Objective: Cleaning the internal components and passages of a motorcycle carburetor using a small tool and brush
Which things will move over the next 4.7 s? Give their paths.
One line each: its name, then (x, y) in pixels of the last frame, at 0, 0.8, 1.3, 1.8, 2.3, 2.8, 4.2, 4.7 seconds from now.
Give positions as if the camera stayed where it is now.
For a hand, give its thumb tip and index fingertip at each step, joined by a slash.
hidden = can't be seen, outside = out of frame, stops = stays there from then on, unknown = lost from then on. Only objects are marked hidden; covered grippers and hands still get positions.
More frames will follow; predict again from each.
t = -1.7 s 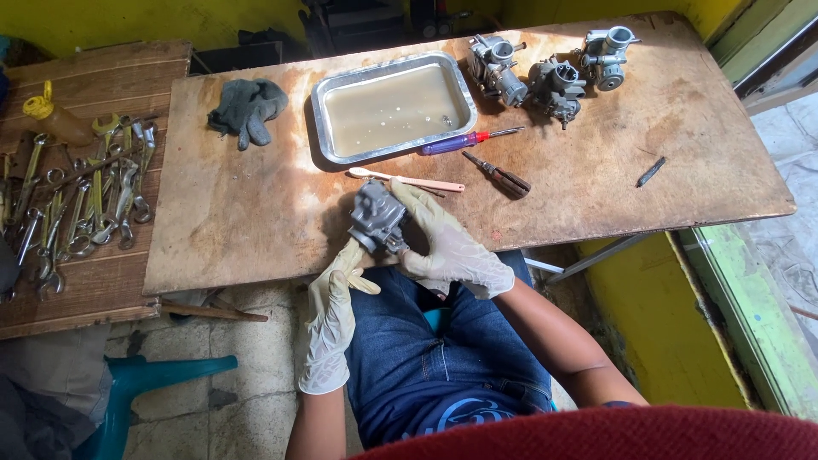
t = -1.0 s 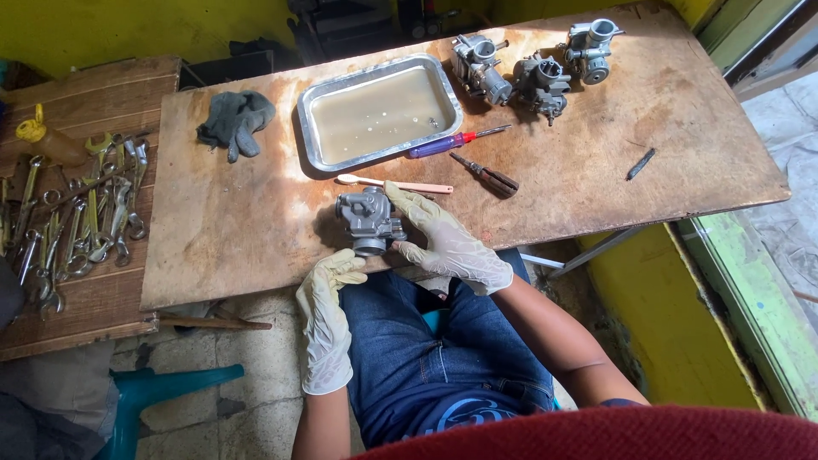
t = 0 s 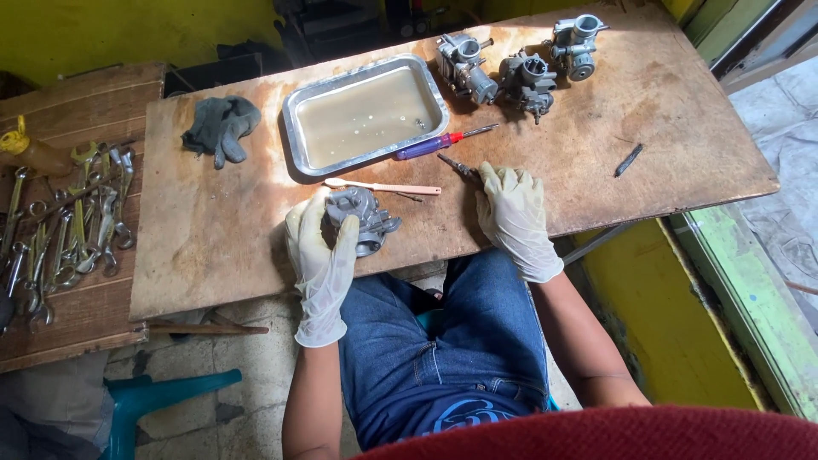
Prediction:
brown-handled screwdriver: (472, 175) (432, 231) (432, 230) (425, 233) (422, 236) (416, 239) (431, 213) (427, 215)
left hand: (355, 220)/(326, 194) (351, 219)/(340, 200) (349, 222)/(340, 205) (348, 213)/(344, 209) (335, 214)/(343, 208) (334, 204)/(341, 204) (337, 197)/(340, 201) (334, 207)/(333, 209)
right hand: (480, 196)/(481, 165) (446, 232)/(434, 219) (446, 233)/(432, 229) (422, 238)/(433, 251) (423, 240)/(427, 247) (422, 241)/(413, 224) (453, 204)/(462, 186) (444, 209)/(454, 184)

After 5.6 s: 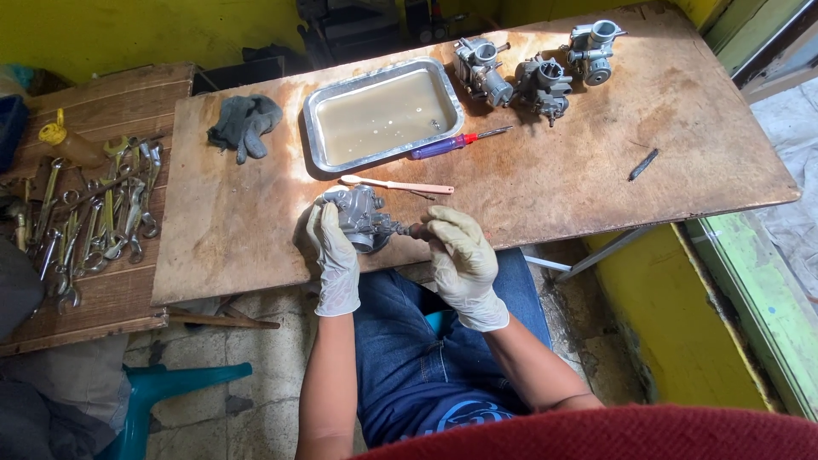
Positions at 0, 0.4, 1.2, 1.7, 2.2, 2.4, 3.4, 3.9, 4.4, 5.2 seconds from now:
grey metal carburetor: (357, 217) (353, 221) (353, 228) (355, 228) (360, 229) (362, 230) (373, 228) (376, 229) stops
brown-handled screwdriver: (417, 231) (429, 224) (419, 250) (423, 250) (434, 246) (435, 250) (427, 255) (427, 259) (417, 265) (431, 253)
left hand: (337, 215)/(331, 204) (328, 224)/(324, 211) (331, 226)/(331, 214) (334, 222)/(337, 210) (334, 219)/(336, 208) (352, 218)/(348, 205) (359, 212)/(368, 193) (359, 209)/(371, 191) (370, 215)/(383, 198) (372, 210)/(380, 198)
right hand: (428, 241)/(431, 227) (450, 235)/(456, 221) (434, 268)/(434, 259) (440, 265)/(443, 255) (435, 252)/(440, 240) (434, 263)/(435, 251) (430, 265)/(426, 248) (427, 267)/(432, 259) (409, 259)/(428, 291) (440, 262)/(445, 261)

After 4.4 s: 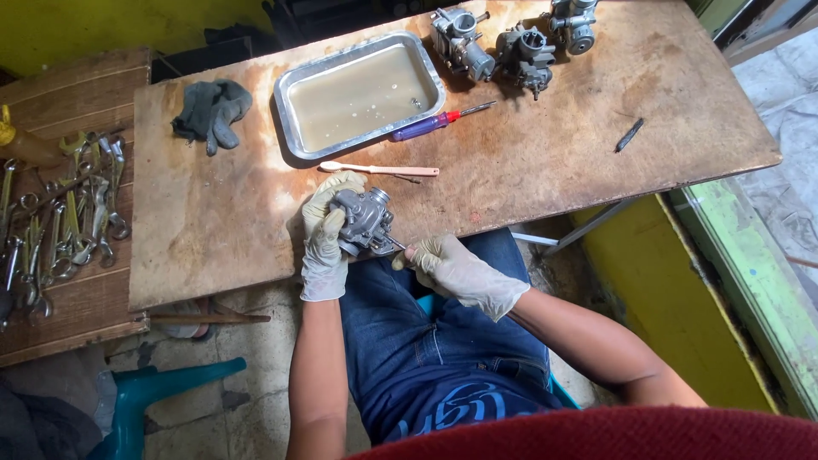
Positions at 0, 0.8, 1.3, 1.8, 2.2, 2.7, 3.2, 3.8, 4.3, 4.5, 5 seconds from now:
grey metal carburetor: (363, 221) (364, 220) (361, 218) (360, 204) (361, 200) stops
brown-handled screwdriver: (404, 253) (418, 239) (417, 221) (415, 181) (417, 183) (424, 206) (415, 203) (413, 201) (415, 198) (414, 198) (436, 198)
left hand: (352, 204)/(364, 185) (353, 199)/(361, 186) (342, 198)/(344, 182) (345, 190)/(321, 184) (349, 187)/(328, 180) (344, 172)/(327, 168) (345, 170)/(332, 171) (342, 171)/(337, 173) (353, 190)/(335, 172) (340, 170)/(349, 179) (343, 178)/(343, 184)
right hand: (395, 247)/(417, 279) (428, 247)/(433, 247) (427, 225)/(429, 222) (412, 199)/(416, 197) (422, 200)/(424, 202) (424, 212)/(421, 202) (422, 213)/(423, 201) (411, 204)/(420, 198) (407, 199)/(416, 198) (409, 205)/(416, 200) (400, 199)/(413, 208)

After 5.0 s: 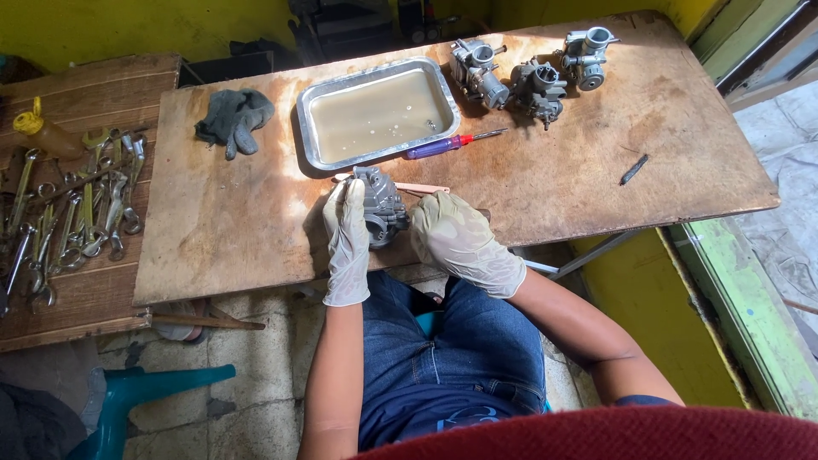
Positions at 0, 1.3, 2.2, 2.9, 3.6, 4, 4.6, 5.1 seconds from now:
right hand: (413, 213)/(424, 223) (416, 216)/(427, 222) (430, 216)/(425, 198) (465, 218)/(456, 199) (449, 238)/(444, 223) (445, 238)/(441, 222) (454, 206)/(457, 182) (449, 214)/(474, 191)

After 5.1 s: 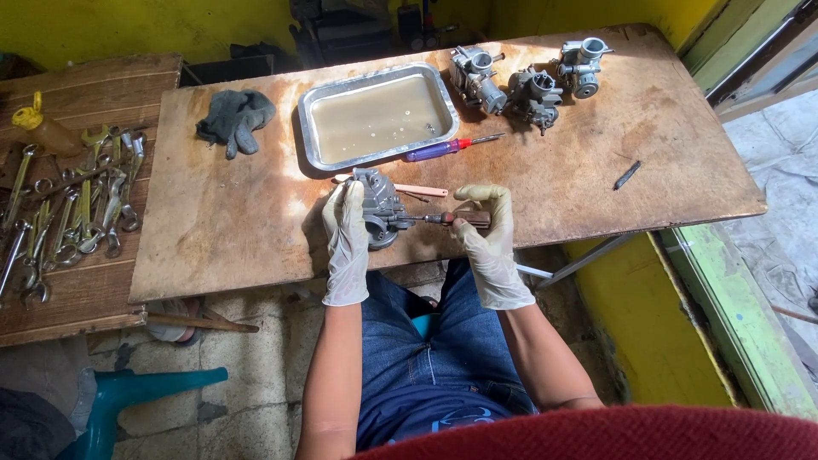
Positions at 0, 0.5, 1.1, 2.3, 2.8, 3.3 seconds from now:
brown-handled screwdriver: (449, 218) (448, 212) (447, 223) (436, 216) (436, 214) (426, 230)
right hand: (450, 216)/(474, 193) (445, 217)/(459, 193) (444, 237)/(452, 197) (432, 219)/(427, 204) (436, 214)/(428, 200) (407, 230)/(404, 200)

